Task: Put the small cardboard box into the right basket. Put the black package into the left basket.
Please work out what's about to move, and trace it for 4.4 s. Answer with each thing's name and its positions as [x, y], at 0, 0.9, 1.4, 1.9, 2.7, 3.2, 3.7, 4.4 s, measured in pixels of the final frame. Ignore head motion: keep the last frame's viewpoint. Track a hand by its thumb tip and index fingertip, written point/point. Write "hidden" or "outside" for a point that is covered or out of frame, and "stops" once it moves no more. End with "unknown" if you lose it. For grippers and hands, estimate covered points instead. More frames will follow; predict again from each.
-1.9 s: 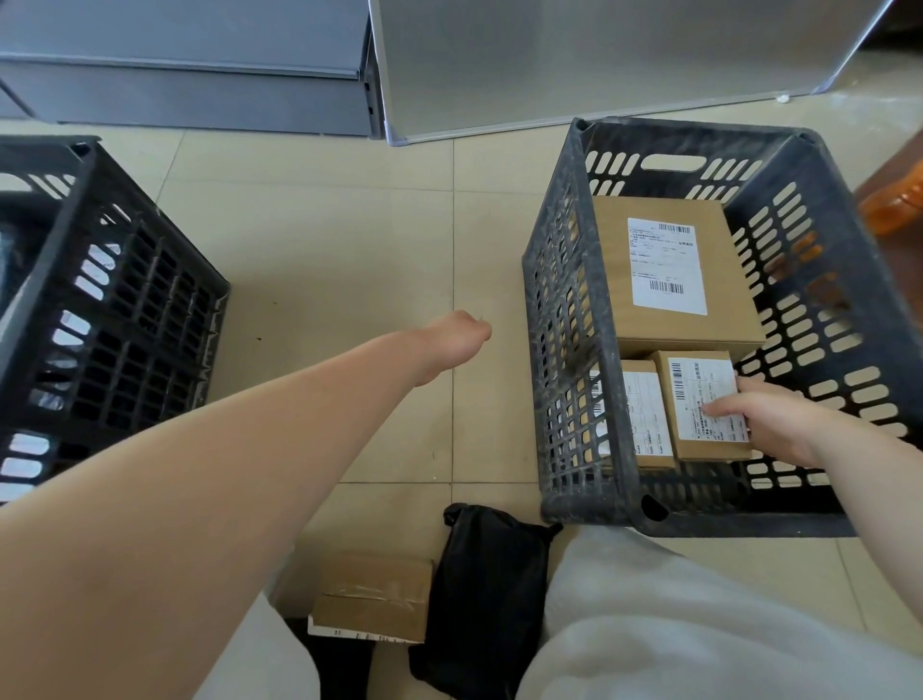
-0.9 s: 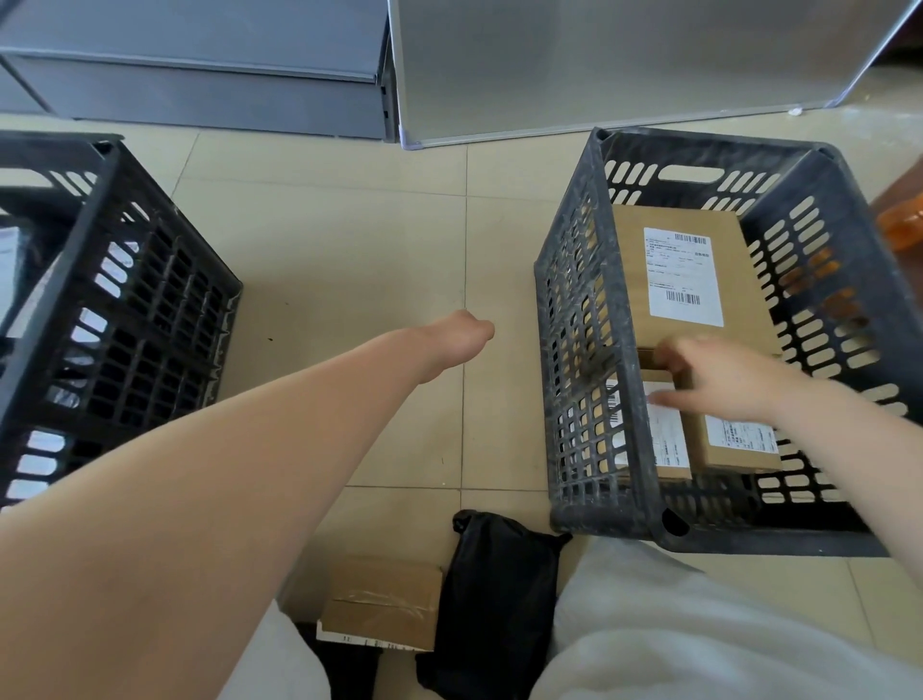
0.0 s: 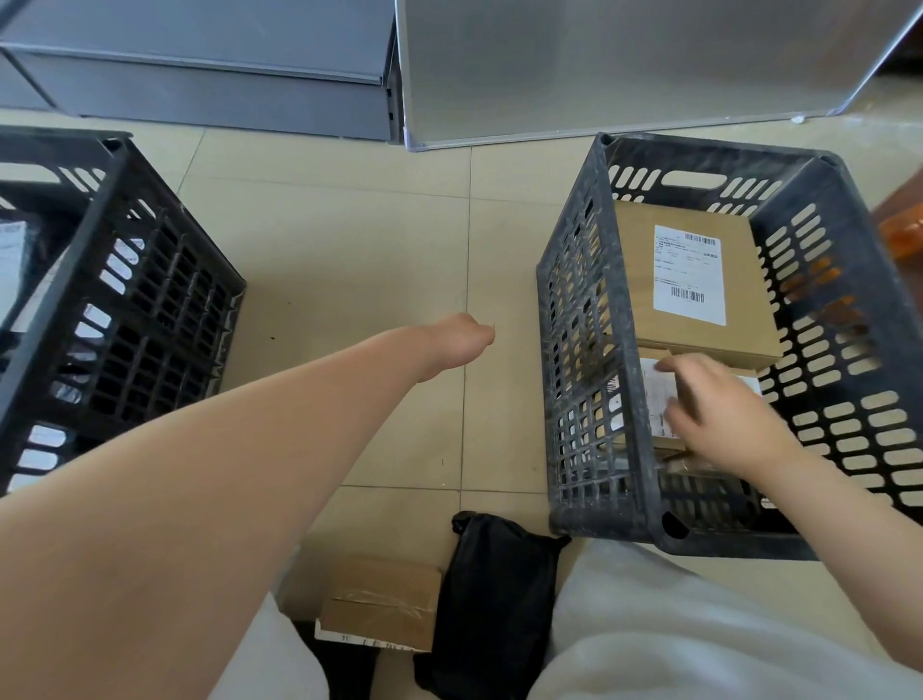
small cardboard box with label: [733, 393] [711, 398] [687, 403] stops
black plastic package with label: [495, 603] [495, 603] [495, 603] [495, 603] [476, 620] [456, 573] [422, 456] [416, 405]
left hand: [481, 333]/[468, 337] [480, 345]/[470, 345] [460, 346]/[453, 350] [375, 387]/[366, 386] [343, 438]/[351, 433] [333, 442]/[342, 435] [370, 419]/[380, 419] [414, 417]/[425, 389]
right hand: [666, 404]/[661, 362] [711, 407]/[737, 391] [674, 302]/[707, 269] [465, 301]/[472, 261] [466, 513]/[471, 513] [495, 461]/[485, 459] [482, 383]/[474, 370] [509, 338]/[516, 350]

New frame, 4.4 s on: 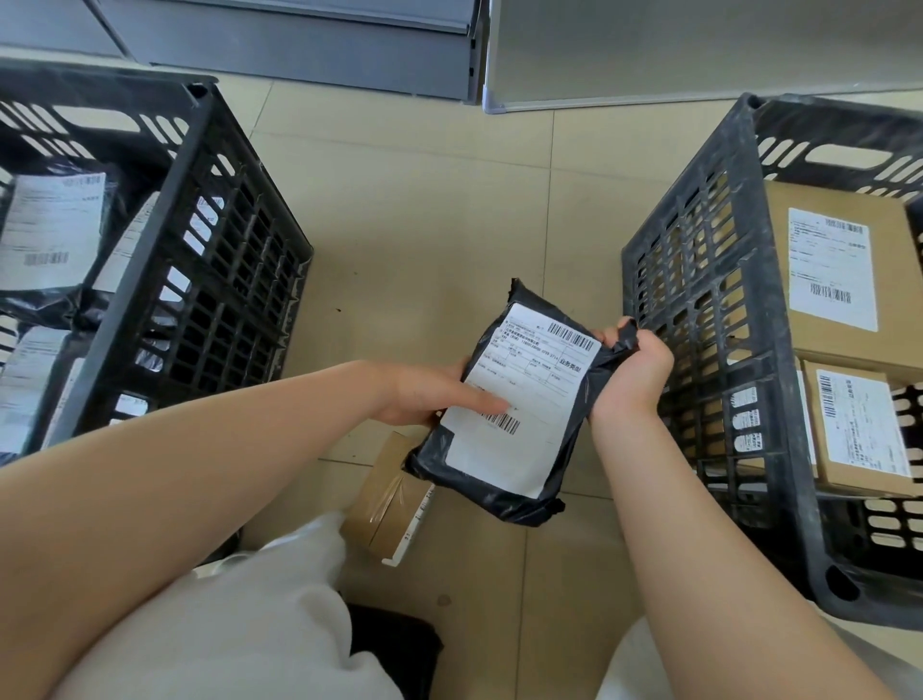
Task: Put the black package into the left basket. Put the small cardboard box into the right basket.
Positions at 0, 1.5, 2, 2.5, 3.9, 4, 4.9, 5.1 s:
black plastic package with label: [516, 404] hidden hidden outside outside stops
right hand: [617, 334]/[630, 349] [78, 288]/[156, 251] [86, 313]/[160, 242] [96, 312]/[161, 246] [336, 270]/[392, 268] [378, 282]/[429, 281] [447, 435]/[439, 451] [444, 432]/[436, 444]

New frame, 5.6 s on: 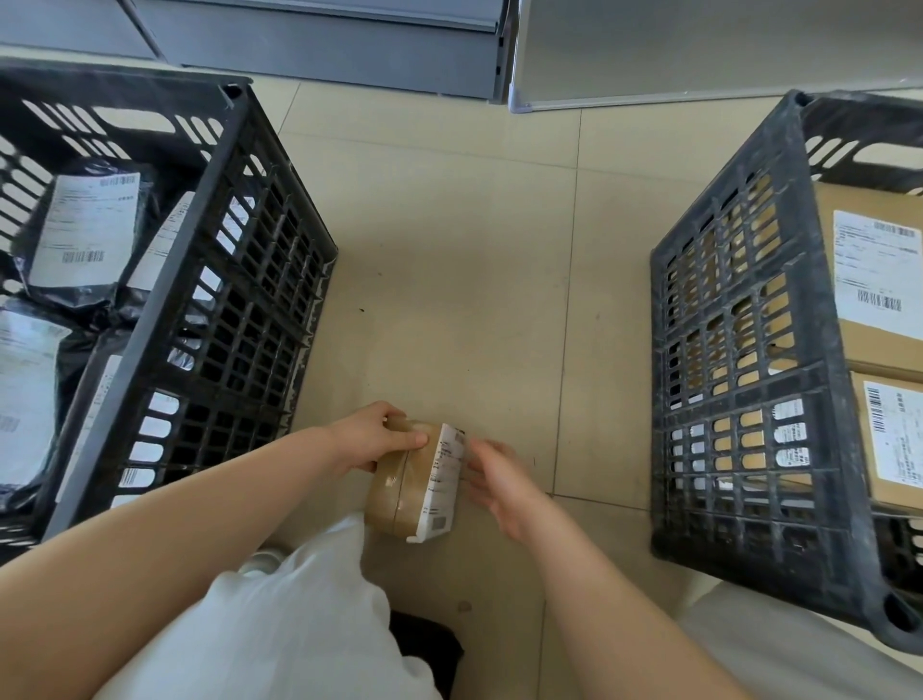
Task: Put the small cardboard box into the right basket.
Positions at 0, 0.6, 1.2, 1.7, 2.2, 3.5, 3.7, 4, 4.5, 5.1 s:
small taped cardboard box: [415, 481] [452, 449] [509, 371] [815, 221] outside outside outside outside outside outside
left hand: [427, 438]/[407, 418] [431, 409]/[434, 414] [455, 282]/[440, 296] [621, 170]/[607, 216] [845, 303]/[752, 279] [845, 402]/[812, 286] [850, 402]/[814, 285] [854, 401]/[819, 283] [854, 403]/[821, 287] [812, 291]/[734, 239]
right hand: [465, 441]/[468, 448] [478, 437]/[453, 449] [512, 340]/[511, 369] [813, 175]/[763, 209] outside outside outside outside outside outside

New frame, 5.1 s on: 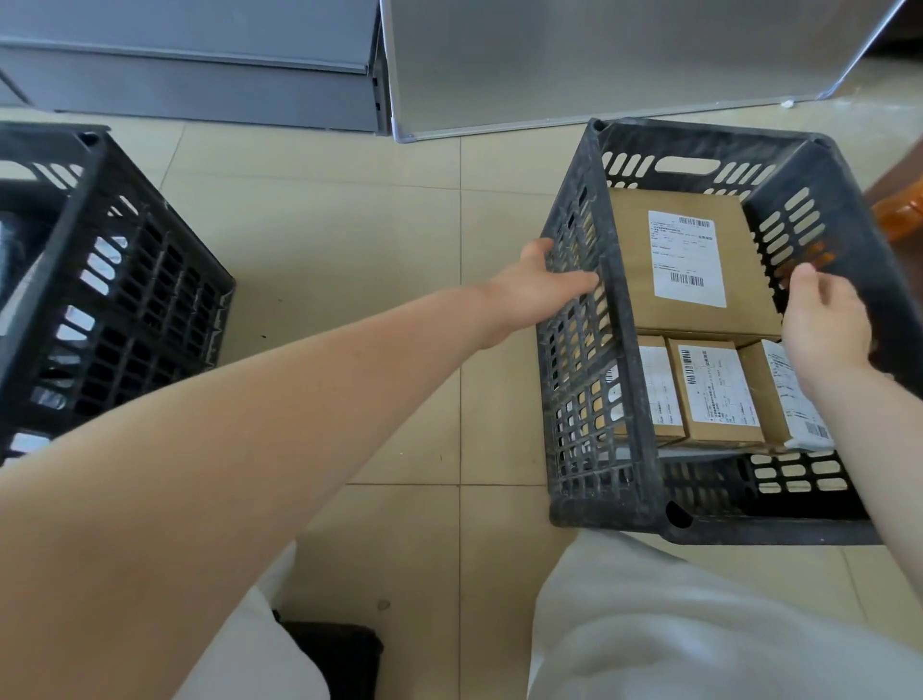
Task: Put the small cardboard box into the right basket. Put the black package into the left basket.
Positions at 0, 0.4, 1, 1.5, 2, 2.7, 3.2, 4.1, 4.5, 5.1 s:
black plastic package with label: [337, 658] [337, 658] [337, 658] [337, 658] [324, 670] [352, 514] [359, 444] [344, 399] [341, 414] [326, 357]
left hand: [593, 274]/[547, 240] [469, 233]/[451, 218] [326, 349]/[325, 338] [297, 409]/[298, 400] [304, 411]/[306, 402] [324, 433]/[326, 417] [342, 475]/[356, 428] [290, 378]/[297, 393] [288, 380]/[306, 384] [300, 355]/[296, 347]
right hand: [811, 260]/[804, 268] [630, 165]/[620, 180] [367, 369]/[379, 346] [327, 570]/[337, 573] [313, 632]/[324, 623] [403, 442]/[410, 452] [426, 429]/[420, 438] [398, 408]/[398, 409] [388, 395]/[370, 397] [351, 334]/[356, 350]

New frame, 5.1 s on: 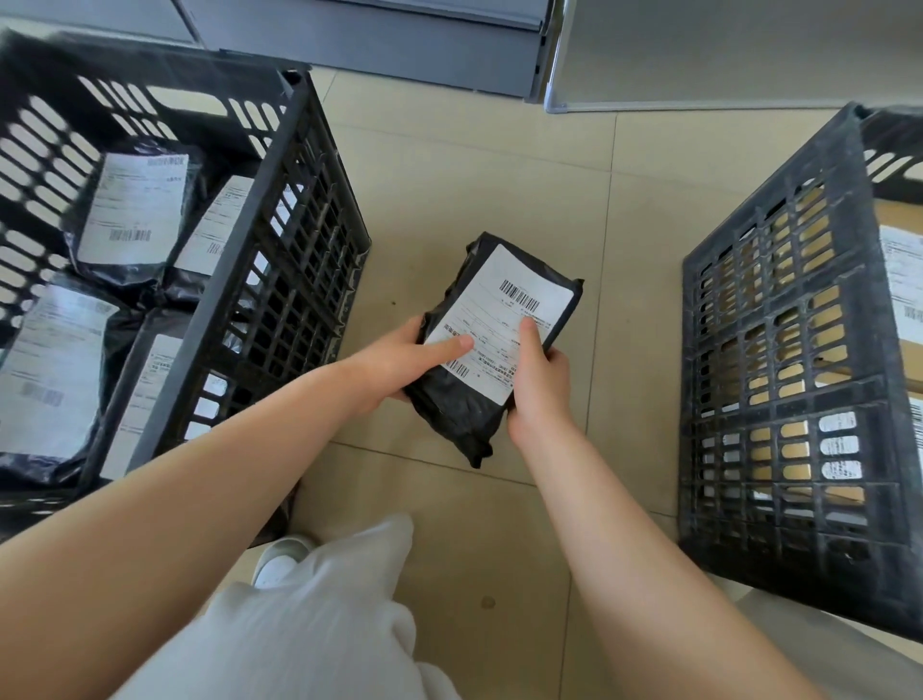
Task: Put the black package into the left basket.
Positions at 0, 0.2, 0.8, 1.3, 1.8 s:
black plastic package with label: [490, 343] [455, 290] [160, 127] [170, 218] [213, 200]
left hand: [475, 339]/[460, 327] [431, 289]/[417, 277] [120, 132]/[133, 139] [150, 215]/[153, 227] [205, 203]/[188, 215]
right hand: [518, 321]/[511, 338] [481, 262]/[473, 282] [239, 198]/[287, 190] [211, 250]/[250, 184] [216, 256]/[253, 192]

